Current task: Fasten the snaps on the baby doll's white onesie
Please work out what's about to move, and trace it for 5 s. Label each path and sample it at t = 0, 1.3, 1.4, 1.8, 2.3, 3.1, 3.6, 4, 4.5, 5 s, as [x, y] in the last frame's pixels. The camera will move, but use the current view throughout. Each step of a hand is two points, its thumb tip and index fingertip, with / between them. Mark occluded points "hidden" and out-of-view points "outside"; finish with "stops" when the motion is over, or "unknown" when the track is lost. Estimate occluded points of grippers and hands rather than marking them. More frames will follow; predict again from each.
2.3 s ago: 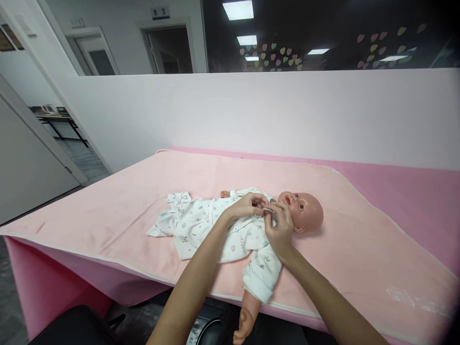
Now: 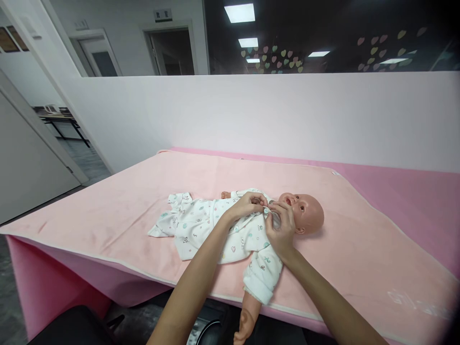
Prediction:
white patterned baby onesie: [230, 228] [231, 229] [231, 229] [231, 229] [230, 229] [227, 237] [229, 231] stops
left hand: [266, 211]/[268, 207] [269, 217]/[271, 208] [269, 216]/[271, 209] [269, 211]/[272, 211] [265, 207]/[269, 208] [255, 225]/[261, 207] [232, 214]/[245, 207] [250, 209]/[252, 206] [251, 212]/[252, 208] [252, 210]/[249, 210]
right hand: [272, 214]/[269, 208] [274, 213]/[270, 208] [274, 213]/[269, 208] [275, 213]/[269, 208] [276, 213]/[270, 207] [336, 289]/[334, 285] [326, 270]/[325, 264] [255, 212]/[252, 215] [254, 217]/[255, 218] [255, 213]/[252, 213]

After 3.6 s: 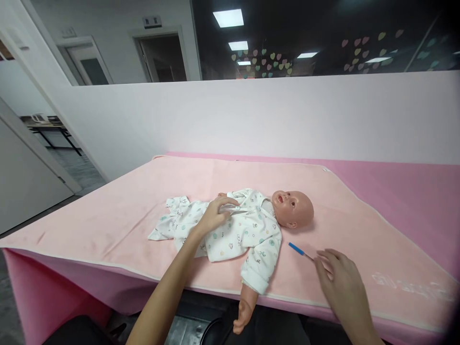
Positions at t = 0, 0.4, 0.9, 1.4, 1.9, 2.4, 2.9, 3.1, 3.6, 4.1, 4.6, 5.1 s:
left hand: [228, 213]/[240, 206] [244, 208]/[247, 205] [246, 210]/[247, 207] [246, 208]/[244, 209] [247, 214]/[245, 211] [245, 215]/[245, 212] [245, 216]/[249, 208] [245, 216]/[248, 209] [245, 215]/[246, 210] [247, 214]/[247, 205] [246, 216]/[247, 204] [245, 218]/[247, 204]
right hand: [316, 259]/[316, 254] [250, 210]/[247, 213] [249, 216]/[250, 216] [249, 211]/[247, 211] stops

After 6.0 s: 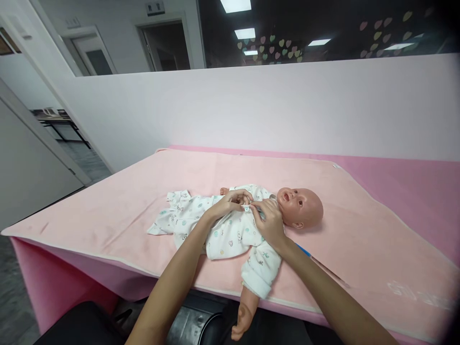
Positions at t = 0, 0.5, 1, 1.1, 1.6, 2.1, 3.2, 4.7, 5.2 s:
left hand: [245, 210]/[254, 202] [248, 209]/[253, 204] [249, 206]/[252, 204] [249, 207]/[252, 205] [245, 209]/[249, 203] [235, 208]/[240, 198] [238, 210]/[243, 200] [235, 220]/[240, 215] [236, 216]/[241, 211]
right hand: [253, 207]/[251, 208] [252, 208]/[250, 208] [249, 214]/[249, 209] [249, 214]/[248, 209] [252, 209]/[250, 208] [259, 206]/[254, 206] [245, 219]/[238, 209] [243, 217]/[240, 216] [244, 215]/[240, 210]

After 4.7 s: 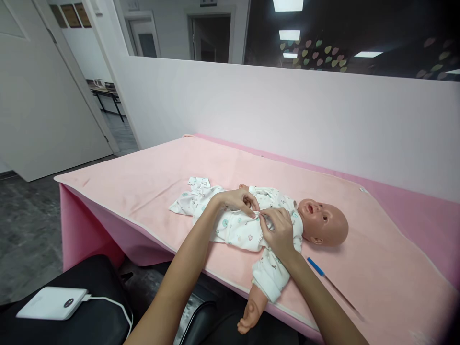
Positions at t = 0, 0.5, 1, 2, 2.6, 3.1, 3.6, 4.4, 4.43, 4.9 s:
left hand: [255, 218]/[259, 214] [256, 214]/[261, 211] [257, 219]/[261, 213] [255, 217]/[260, 214] [254, 219]/[252, 217] [250, 204]/[237, 205] [258, 211]/[262, 209] [258, 203]/[260, 204] stops
right hand: [263, 217]/[260, 215] [265, 215]/[261, 210] [263, 214]/[262, 212] [263, 214]/[263, 212] [265, 212]/[266, 213] [267, 212]/[269, 215] [268, 211]/[269, 214] [324, 252]/[324, 245] [327, 261]/[328, 255] [353, 291]/[349, 294]

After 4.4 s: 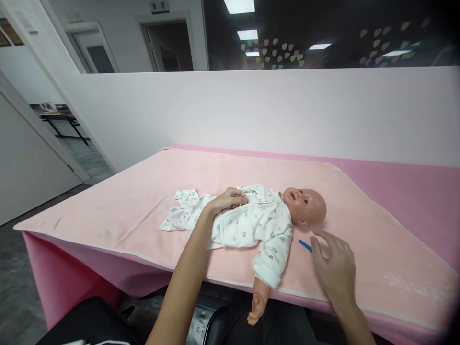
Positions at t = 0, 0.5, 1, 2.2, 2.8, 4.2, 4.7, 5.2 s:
thin thermometer with blue cap: [319, 255] [329, 255] [308, 212] [416, 200] [310, 233] [329, 224] [360, 222] [371, 222]
right hand: [313, 239]/[314, 234] [337, 258]/[336, 262] [333, 192]/[362, 220] [361, 191]/[388, 220] [331, 209]/[362, 235] [339, 200]/[370, 227] [352, 197]/[385, 225] [352, 191]/[384, 221]

